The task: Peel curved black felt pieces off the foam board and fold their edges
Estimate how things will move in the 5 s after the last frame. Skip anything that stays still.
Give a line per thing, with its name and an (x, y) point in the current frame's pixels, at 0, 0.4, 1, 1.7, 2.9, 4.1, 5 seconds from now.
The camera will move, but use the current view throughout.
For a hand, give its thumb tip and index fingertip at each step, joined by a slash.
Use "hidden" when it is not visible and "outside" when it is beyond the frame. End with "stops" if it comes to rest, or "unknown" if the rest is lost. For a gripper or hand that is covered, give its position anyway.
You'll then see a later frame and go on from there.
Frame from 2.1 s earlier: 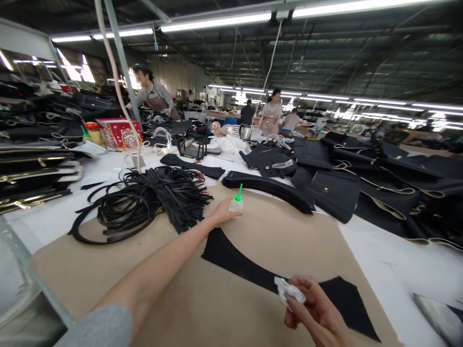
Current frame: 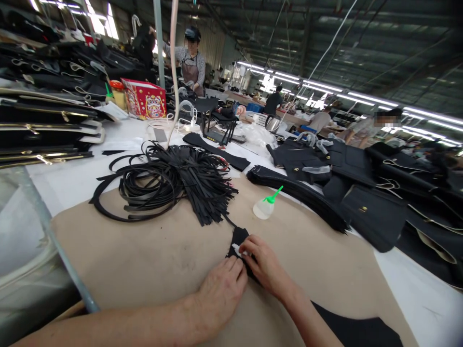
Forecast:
small white cloth wad: (237, 250) (241, 248) (278, 284) (277, 289) (270, 296) outside outside
left hand: (240, 282)/(246, 268) (238, 282)/(247, 269) (254, 282)/(266, 279) (260, 280)/(265, 282) (252, 281)/(258, 287) (265, 293)/(277, 293) (269, 301)/(279, 286)
right hand: (247, 247)/(242, 251) (251, 247)/(245, 250) (284, 288)/(278, 286) (288, 297)/(281, 298) (281, 305)/(275, 303) outside outside

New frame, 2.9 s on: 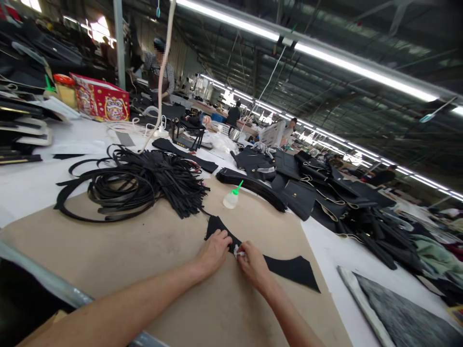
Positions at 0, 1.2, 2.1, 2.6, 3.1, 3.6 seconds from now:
small white cloth wad: (238, 252) (296, 265) (334, 253) (338, 252) stops
curved black felt piece: (269, 262) (269, 262) (269, 262) (269, 262) (269, 255) (296, 256)
left hand: (226, 244)/(230, 247) (235, 250)/(243, 250) (238, 257)/(244, 246) (241, 251)/(244, 248) (237, 249)/(243, 248) (251, 228)/(253, 231)
right hand: (245, 255)/(242, 255) (332, 285)/(324, 281) (350, 251)/(348, 251) (352, 243)/(352, 243) (301, 273)/(287, 263) (316, 266)/(311, 270)

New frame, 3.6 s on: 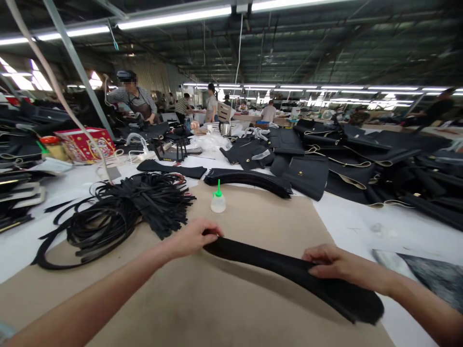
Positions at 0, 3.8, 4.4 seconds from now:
curved black felt piece: (279, 264) (309, 226) (309, 226)

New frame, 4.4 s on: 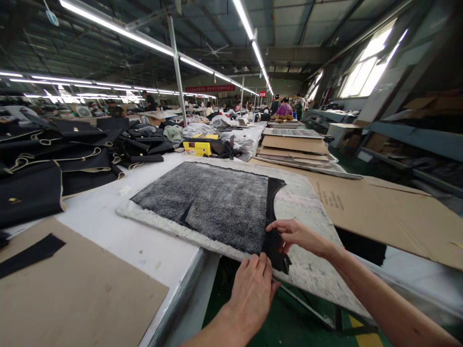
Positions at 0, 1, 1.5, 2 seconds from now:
curved black felt piece with gray edge: (271, 218) hidden hidden (314, 145)
left hand: (279, 283)/(272, 259) (269, 215)/(271, 213) (269, 212)/(269, 211) (269, 214)/(268, 211)

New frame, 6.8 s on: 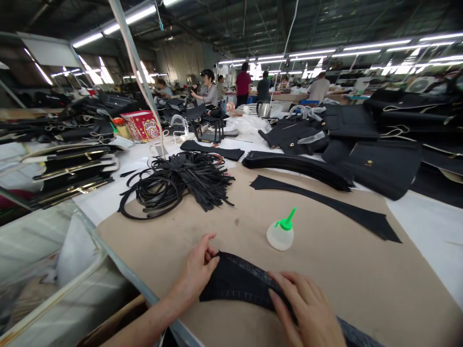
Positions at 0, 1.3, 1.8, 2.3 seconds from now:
curved black felt piece with gray edge: (269, 290) (235, 279) (243, 283) (252, 287)
left hand: (216, 259)/(217, 238) (204, 254)/(206, 231) (218, 211)/(224, 205) (236, 208)/(240, 213)
right hand: (276, 296)/(270, 276) (240, 269)/(231, 269) unknown

